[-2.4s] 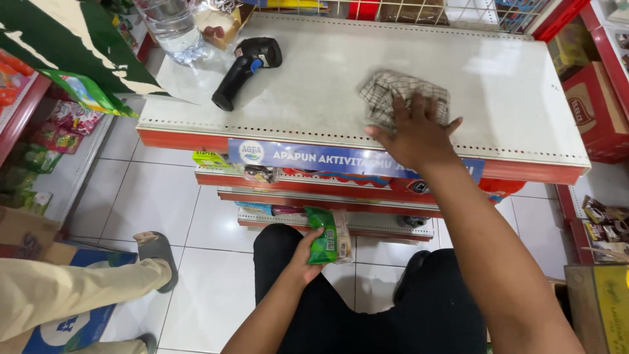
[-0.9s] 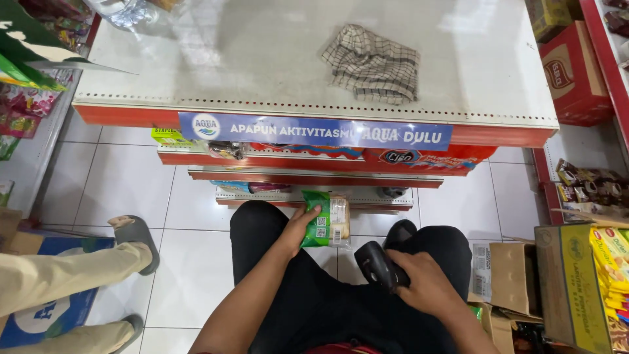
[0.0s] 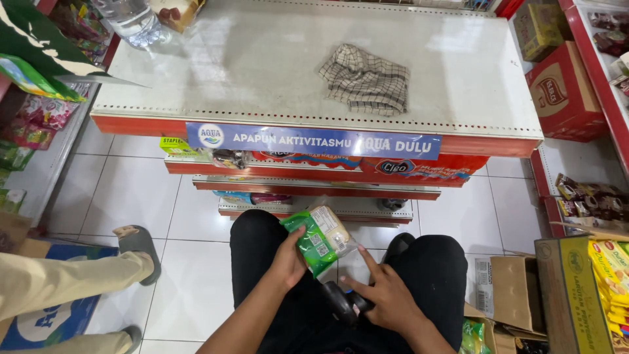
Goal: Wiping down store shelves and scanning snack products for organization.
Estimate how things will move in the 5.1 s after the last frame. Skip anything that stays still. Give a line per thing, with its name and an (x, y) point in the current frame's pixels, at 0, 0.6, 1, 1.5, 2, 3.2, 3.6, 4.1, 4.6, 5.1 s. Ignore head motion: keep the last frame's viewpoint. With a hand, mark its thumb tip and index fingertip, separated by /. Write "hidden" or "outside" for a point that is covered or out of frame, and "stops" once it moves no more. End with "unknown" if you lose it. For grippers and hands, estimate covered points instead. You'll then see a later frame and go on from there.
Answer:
black barcode scanner: (344, 301) (428, 255) (417, 188) (399, 96) (393, 102) (389, 106) (384, 110) stops
green Aoka bread pack: (318, 238) (368, 232) (304, 163) (254, 4) outside outside stops
brown Aoka bread pack: (177, 12) (177, 12) (177, 12) (177, 12) (177, 12) outside (152, 2) outside hidden hidden
left hand: (303, 226)/(316, 224) (331, 242)/(319, 201) (280, 176)/(281, 157) (251, 29)/(243, 25) outside (201, 6)/outside outside/(186, 1) outside outside outside
right hand: (361, 304)/(345, 280) (397, 275)/(391, 243) (394, 209)/(397, 189) (381, 107)/(380, 92) (375, 110)/(376, 91) (372, 117)/(372, 107) (368, 118)/(369, 110) stops

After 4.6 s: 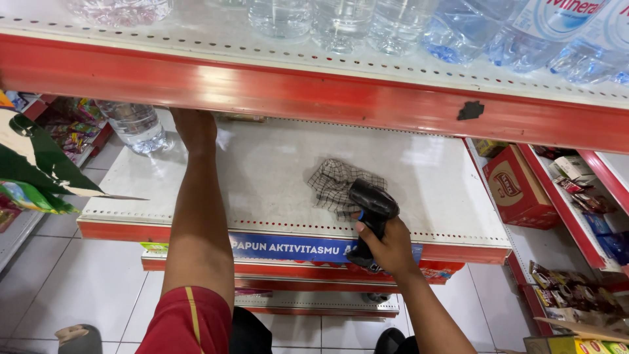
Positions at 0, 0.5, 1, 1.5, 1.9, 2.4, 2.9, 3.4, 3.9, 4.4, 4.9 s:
black barcode scanner: (371, 215) (369, 215) (371, 215) (364, 212) (394, 225) (426, 332) (448, 196) (437, 207) (447, 211) stops
left hand: (198, 95)/(185, 84) (246, 104)/(236, 97) (244, 111)/(235, 109) (283, 174)/(268, 148) (324, 262)/(302, 213) outside/(409, 339) (429, 228)/(422, 207) (413, 231)/(411, 210) outside outside outside
right hand: (357, 224)/(359, 215) (357, 224)/(360, 214) (358, 224)/(362, 214) (352, 224)/(364, 212) (374, 236)/(373, 217) outside/(416, 317) outside outside outside outside outside

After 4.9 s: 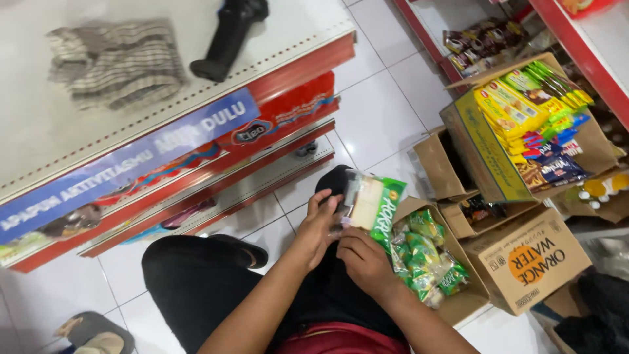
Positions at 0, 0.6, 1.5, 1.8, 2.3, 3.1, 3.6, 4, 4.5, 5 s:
checkered cloth: (118, 65) (118, 65) (168, 125) (257, 162) (251, 233) (292, 207) (261, 224) (242, 263) (96, 92) (105, 89)
black barcode scanner: (231, 31) (231, 31) (231, 31) (231, 31) (231, 31) (231, 31) (231, 31) (231, 31) (231, 31) (256, 5)
green Aoka bread pack: (371, 206) (255, 235) (211, 259) (233, 247) (272, 267) (289, 235) (267, 261) (201, 249) (219, 243) (230, 249)
left hand: (332, 203)/(333, 193) (233, 248)/(251, 222) (188, 260)/(200, 241) (209, 252)/(222, 231) (248, 239)/(263, 228) (291, 231)/(280, 217) (246, 241)/(270, 229) (173, 264)/(218, 225) (198, 248)/(220, 226) (207, 260)/(212, 227)
right hand: (344, 254)/(341, 252) (285, 240)/(287, 222) (197, 160)/(150, 131) (235, 192)/(222, 163) (265, 262)/(235, 238) (286, 230)/(283, 200) (279, 251)/(258, 222) (258, 272)/(239, 252) (128, 121)/(99, 82) (263, 32)/outside

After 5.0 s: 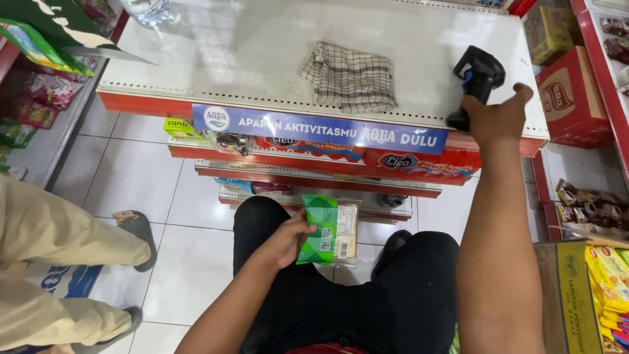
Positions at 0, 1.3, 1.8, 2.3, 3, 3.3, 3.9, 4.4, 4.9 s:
black barcode scanner: (476, 83) (362, 288) (420, 241) (482, 133) (461, 94) (458, 94) (457, 95) (455, 93) (450, 91)
green Aoka bread pack: (328, 231) (334, 227) (378, 208) (349, 74) outside outside outside outside outside
left hand: (313, 227)/(321, 207) (318, 206)/(327, 203) (346, 222)/(340, 186) (325, 93)/(323, 81) outside outside outside outside (294, 28)/(274, 0)
right hand: (468, 101)/(516, 86) (379, 293)/(360, 271) (398, 258)/(398, 235) (471, 129)/(458, 125) (453, 86)/(453, 81) (451, 84)/(451, 82) (449, 85)/(446, 90) (448, 84)/(447, 84) (445, 83)/(442, 84)

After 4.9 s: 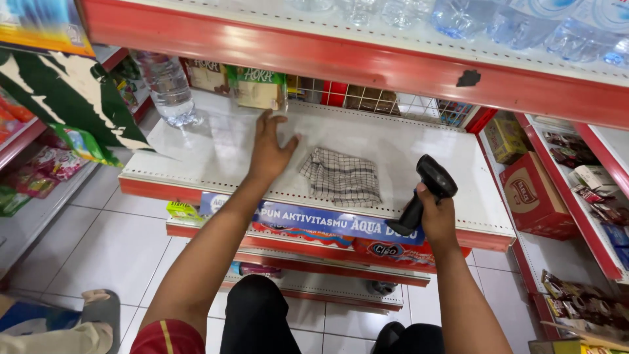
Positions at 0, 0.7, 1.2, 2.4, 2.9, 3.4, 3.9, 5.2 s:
checkered cloth: (341, 177) (341, 177) (341, 177) (341, 177) (341, 177) (341, 177) (341, 177) (354, 307)
black barcode scanner: (426, 192) (404, 180) (411, 175) (418, 172) stops
green Aoka bread pack: hidden hidden hidden outside outside outside (386, 323) (352, 352)
left hand: (296, 137)/(281, 118) (319, 184)/(296, 157) (317, 184)/(294, 159) outside outside outside (375, 321)/(380, 317) (339, 314)/(355, 319)
right hand: (420, 186)/(418, 186) (396, 181)/(411, 180) (409, 176)/(424, 181) outside outside outside outside/(394, 351) (376, 333)/(368, 290)

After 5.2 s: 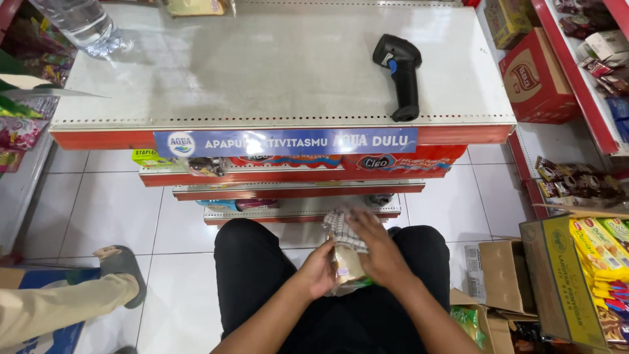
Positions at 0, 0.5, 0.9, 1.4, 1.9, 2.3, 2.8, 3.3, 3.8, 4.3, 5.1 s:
checkered cloth: (346, 228) (400, 262) (383, 226) (340, 246) (336, 117) (320, 87) stops
black barcode scanner: (400, 72) (400, 72) (400, 72) (400, 72) (400, 72) (394, 56) (420, 76) (374, 263) (357, 287) (390, 245) (450, 90)
green Aoka bread pack: (349, 267) (334, 234) (368, 265) (331, 268) (317, 235) (321, 235) (326, 231) (325, 230) (322, 237) (345, 214) (240, 42)
left hand: (332, 236)/(350, 238) (310, 218)/(335, 221) (368, 246)/(373, 243) (325, 224)/(354, 231) (309, 223)/(321, 222) (316, 231)/(317, 219) (312, 215)/(323, 217) (312, 215)/(322, 218) (310, 226)/(319, 220) (314, 227)/(315, 212) (221, 61)/(219, 48)
right hand: (368, 249)/(357, 212) (408, 269)/(402, 253) (385, 246)/(389, 229) (347, 273)/(342, 243) (359, 150)/(357, 118) (370, 76)/(393, 43) (417, 108)/(437, 85) (386, 275)/(382, 257) (378, 292)/(359, 271) (388, 275)/(378, 248) (453, 86)/(431, 101)

